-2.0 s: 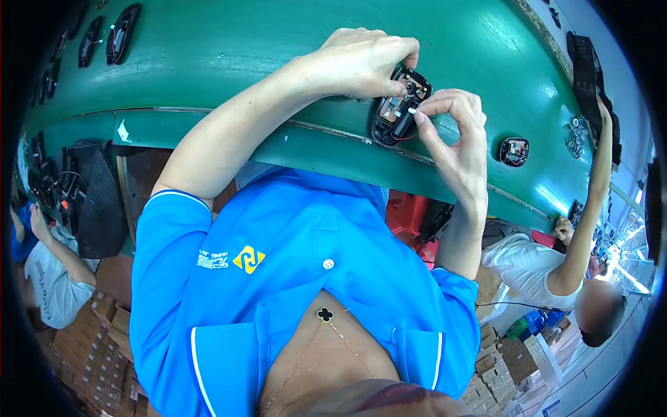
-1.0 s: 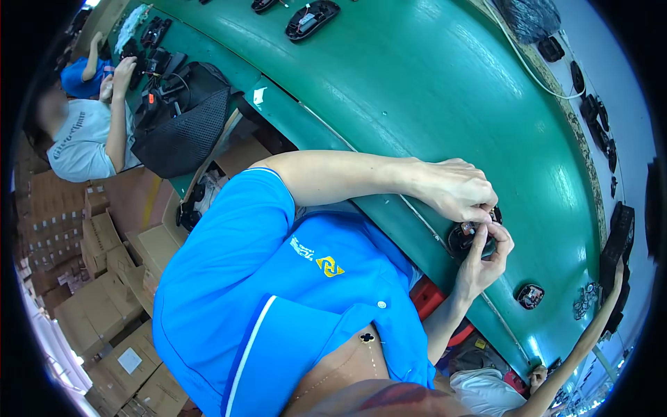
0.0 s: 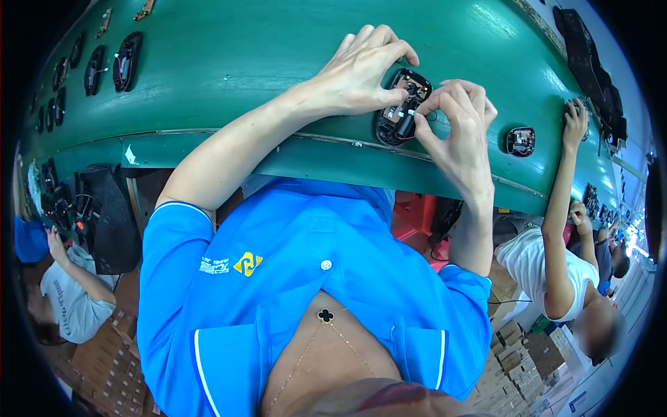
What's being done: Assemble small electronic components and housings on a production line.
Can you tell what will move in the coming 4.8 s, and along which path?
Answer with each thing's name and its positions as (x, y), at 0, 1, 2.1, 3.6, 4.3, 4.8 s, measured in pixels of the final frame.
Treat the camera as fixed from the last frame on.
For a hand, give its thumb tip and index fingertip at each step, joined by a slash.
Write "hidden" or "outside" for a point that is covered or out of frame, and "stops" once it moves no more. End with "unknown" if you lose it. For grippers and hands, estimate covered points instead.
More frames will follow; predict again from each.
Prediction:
black mouse base with circuit board: (402, 107) (400, 110) (410, 112) (416, 113) (423, 114) (423, 115)
left hand: (399, 87)/(409, 63) (406, 90)/(411, 68) (407, 89)/(418, 66) (414, 91)/(419, 66) (419, 90)/(423, 67) (418, 93)/(423, 74)
right hand: (420, 120)/(423, 116) (416, 115)/(414, 105) (422, 117)/(426, 109) (416, 125)/(409, 119) (425, 130)/(418, 121) (426, 131)/(418, 120)

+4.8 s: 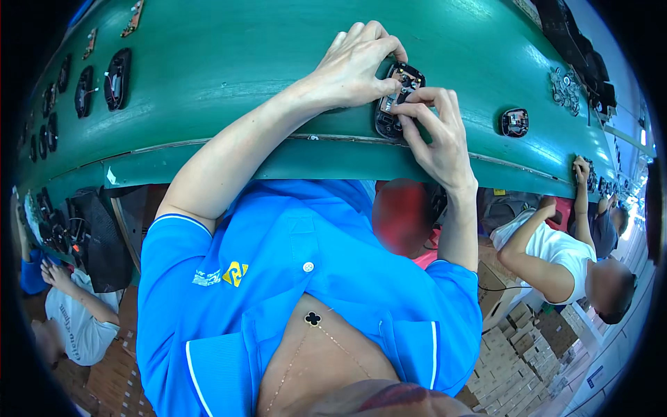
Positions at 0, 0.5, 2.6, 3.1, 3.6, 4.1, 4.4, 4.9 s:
black mouse base with circuit board: (399, 101) (401, 100) (449, 91) stops
black mouse base with red wire: (118, 78) (118, 78) (279, 74) (286, 76) (288, 79) (293, 81) (294, 81) (298, 82)
copper-colored circuit board: (133, 18) (133, 18) (133, 18) (133, 18) (343, 25) (323, 42) (289, 67) (291, 68)
left hand: (393, 80)/(397, 60) (395, 81)/(400, 60) (280, 103)/(270, 29) (274, 102)/(273, 34) (265, 53)/(279, 30) (274, 49)/(286, 34) (274, 51)/(285, 37) (279, 55)/(291, 40)
right hand: (405, 119)/(395, 108) (405, 124)/(399, 110) (305, 61)/(300, 47) (300, 126)/(295, 116) (354, 55)/(368, 29) (340, 79)/(345, 43) (331, 99)/(324, 63) (333, 101)/(323, 67)

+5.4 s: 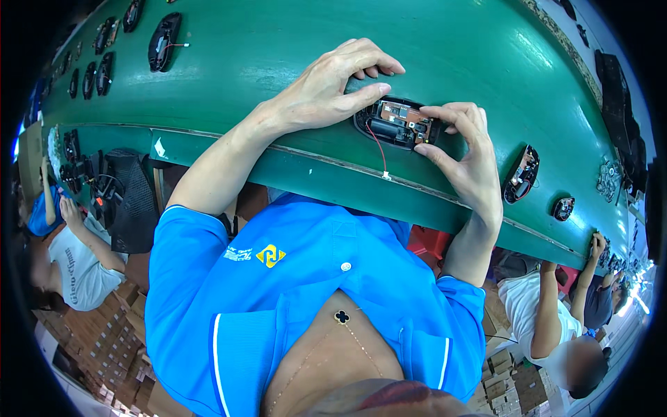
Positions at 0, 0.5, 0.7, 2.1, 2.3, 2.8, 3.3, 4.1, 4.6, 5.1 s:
black mouse base with red wire: (396, 123) (394, 131) (397, 132) (403, 133) (405, 133) (406, 132) (401, 131) (402, 134) (405, 133) (408, 135)
copper-colored circuit board: (403, 118) (397, 127) (399, 127) (395, 126) (399, 126) (400, 128) (398, 129) (400, 133) stops
left hand: (383, 88)/(398, 75) (404, 110)/(412, 90) (402, 116)/(412, 95) unknown
right hand: (421, 151)/(422, 112) (424, 134)/(418, 99) (423, 134)/(422, 100) (392, 152)/(390, 137) (393, 151)/(392, 136) (429, 165)/(439, 156) (425, 163)/(433, 158) (408, 142)/(411, 136) (414, 155)/(410, 146) (419, 149)/(415, 145)

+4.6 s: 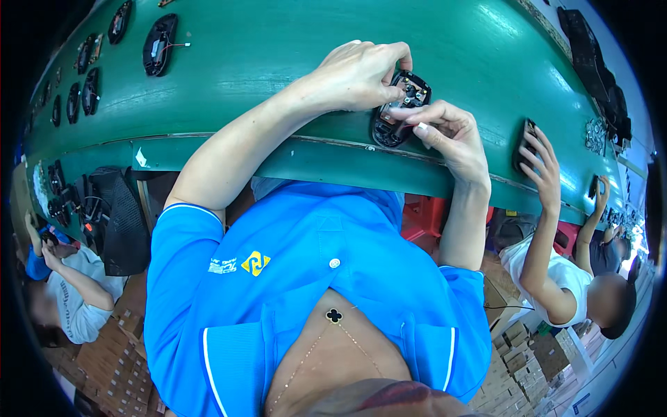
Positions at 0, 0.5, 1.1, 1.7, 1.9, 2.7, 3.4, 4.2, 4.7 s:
black mouse base with red wire: (400, 109) (404, 110) (408, 112) (416, 115) (420, 116) (417, 115) (427, 118) (434, 117) (440, 119)
copper-colored circuit board: (401, 101) (404, 103) (406, 106) (412, 111) (415, 110) (414, 109) (422, 114) (431, 111) (438, 111)
right hand: (414, 129)/(409, 119) (417, 123)/(413, 119) (428, 121)/(427, 114) (431, 118)/(432, 113) (438, 120)/(439, 117) (432, 122)/(436, 115) (430, 122)/(443, 120) (432, 136)/(433, 129) (435, 142)/(434, 132)

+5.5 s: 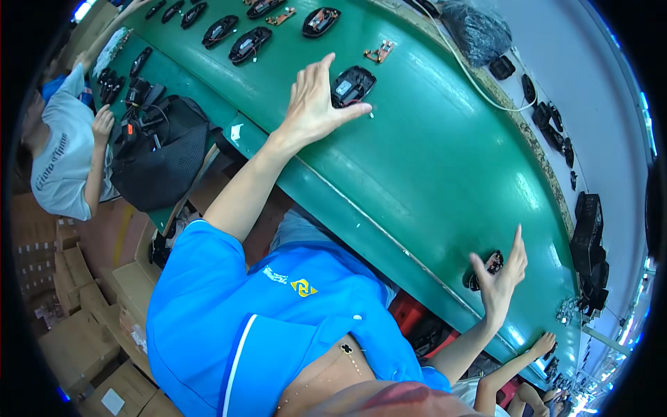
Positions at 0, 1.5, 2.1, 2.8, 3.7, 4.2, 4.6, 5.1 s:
black mouse base with red wire: (352, 87) (429, 219) (426, 218) (428, 221) (427, 222) (425, 222) (428, 223) (429, 225)
copper-colored circuit board: (379, 51) (469, 190) (434, 219) (434, 221) (429, 217) (425, 217) (427, 220) (430, 220)
left hand: (362, 104)/(335, 58) (406, 203)/(435, 169) (417, 189)/(432, 181) (419, 196)/(432, 188) (427, 210)/(438, 195) (425, 207)/(436, 200) (428, 211)/(438, 203) (427, 214)/(438, 200)
right hand: (471, 256)/(516, 226) (455, 208)/(475, 195) (434, 246)/(445, 219) (433, 251)/(444, 221) (442, 230)/(453, 211) (427, 228)/(432, 225) (432, 229)/(438, 225) (439, 253)/(446, 246)

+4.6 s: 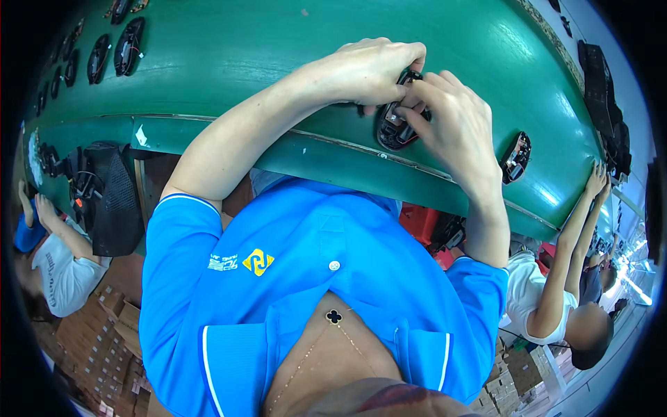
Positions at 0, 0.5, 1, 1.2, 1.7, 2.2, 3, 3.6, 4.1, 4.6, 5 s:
black mouse base with red wire: (401, 111) (408, 112) (408, 109) (403, 114) (399, 106) (406, 115) (414, 117) (414, 117) (420, 126) (473, 133) (473, 132)
copper-colored circuit board: (398, 107) (408, 106) (406, 102) (404, 107) (398, 100) (404, 109) (410, 112) (413, 113) (420, 118) (471, 129) (472, 126)
left hand: (397, 94)/(407, 78) (398, 97)/(405, 75) (399, 94)/(405, 74) (404, 96)/(412, 81) (399, 92)/(405, 75) (406, 98)/(411, 80) (405, 98)/(416, 84) (412, 94)/(415, 80) (337, 0)/outside outside outside
right hand: (412, 115)/(417, 108) (433, 142)/(438, 130) (406, 124)/(406, 102) (413, 127)/(412, 107) (418, 125)/(423, 117) (418, 121)/(425, 119) (416, 128)/(431, 123) (426, 113)/(433, 118) (404, 126)/(420, 85) (445, 139)/(462, 91) (368, 119)/(365, 71)

